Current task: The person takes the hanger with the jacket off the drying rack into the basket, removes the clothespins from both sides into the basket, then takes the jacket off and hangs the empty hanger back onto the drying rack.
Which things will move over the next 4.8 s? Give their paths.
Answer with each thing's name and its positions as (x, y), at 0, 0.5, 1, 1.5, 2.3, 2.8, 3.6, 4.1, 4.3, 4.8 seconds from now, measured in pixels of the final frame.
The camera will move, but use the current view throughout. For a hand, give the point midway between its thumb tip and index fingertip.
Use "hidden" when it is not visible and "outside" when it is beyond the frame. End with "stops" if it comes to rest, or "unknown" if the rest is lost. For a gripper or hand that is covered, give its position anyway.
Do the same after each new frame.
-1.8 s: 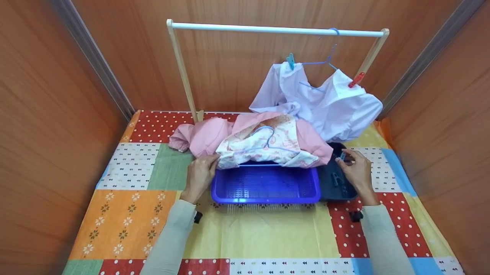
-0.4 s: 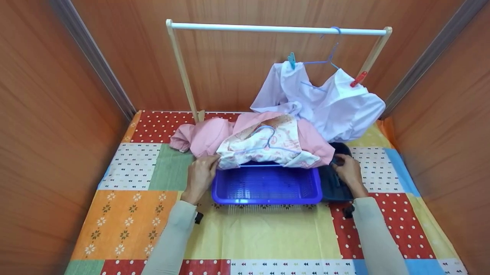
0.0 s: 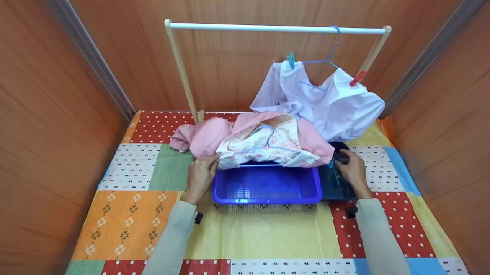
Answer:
right hand: (336, 156) (338, 152) (334, 149) (325, 148) (304, 153) (293, 151) (293, 153) (301, 154) (303, 155) (307, 156)

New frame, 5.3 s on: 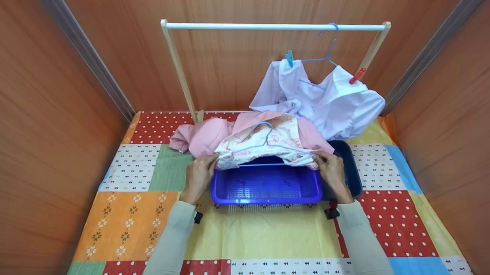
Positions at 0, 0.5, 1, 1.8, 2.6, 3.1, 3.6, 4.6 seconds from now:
light blue wire hanger: (266, 150) (264, 147) (263, 146) (259, 142) (262, 147) (263, 148) (264, 148) (267, 147)
right hand: (310, 154) (315, 149) (318, 148) (321, 146) (317, 154) (324, 151) (311, 150) (313, 148)

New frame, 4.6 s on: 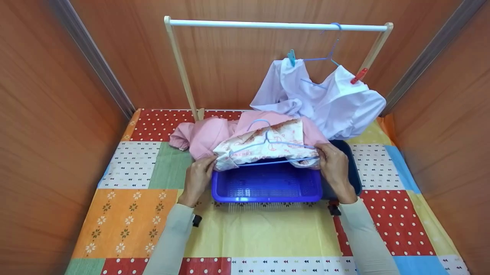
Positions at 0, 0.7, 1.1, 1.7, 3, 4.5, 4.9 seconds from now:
light blue wire hanger: (268, 147) (282, 145) (292, 142) (301, 128) (283, 97) (259, 62) (253, 58)
right hand: (313, 147) (331, 146) (341, 145) (349, 137) (334, 111) (306, 82) (299, 77)

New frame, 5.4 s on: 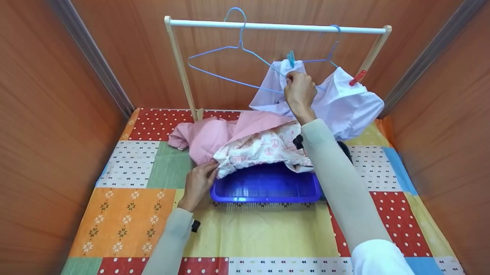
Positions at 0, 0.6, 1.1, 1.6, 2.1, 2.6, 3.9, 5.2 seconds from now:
light blue wire hanger: (240, 60) (231, 66) (224, 65) stops
left hand: (215, 167) (215, 167) (215, 167) (214, 167) (215, 167) (214, 167) (217, 166) (251, 184)
right hand: (284, 78) (273, 81) (273, 89) (274, 115) (293, 135) (310, 149) (306, 162) (269, 180)

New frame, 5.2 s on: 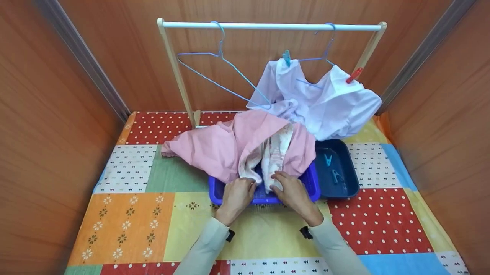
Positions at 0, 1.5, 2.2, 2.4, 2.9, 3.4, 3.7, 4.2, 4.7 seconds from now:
left hand: (251, 186) (173, 142) (173, 149) (173, 147) (186, 133) (223, 141) (239, 154) (252, 183) (251, 195)
right hand: (269, 181) (302, 135) (301, 138) (303, 137) (302, 130) (294, 129) (286, 138) (271, 167) (267, 186)

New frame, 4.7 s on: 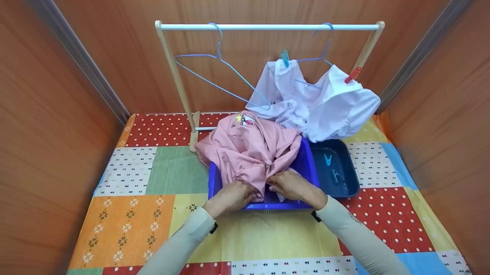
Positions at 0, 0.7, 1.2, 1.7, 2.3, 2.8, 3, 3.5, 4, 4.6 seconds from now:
left hand: (251, 196) (220, 168) (210, 168) (210, 166) (204, 144) unknown
right hand: (266, 187) (300, 161) (307, 163) (306, 160) (292, 138) (272, 129) (269, 130) (267, 132) (278, 131) (283, 121)

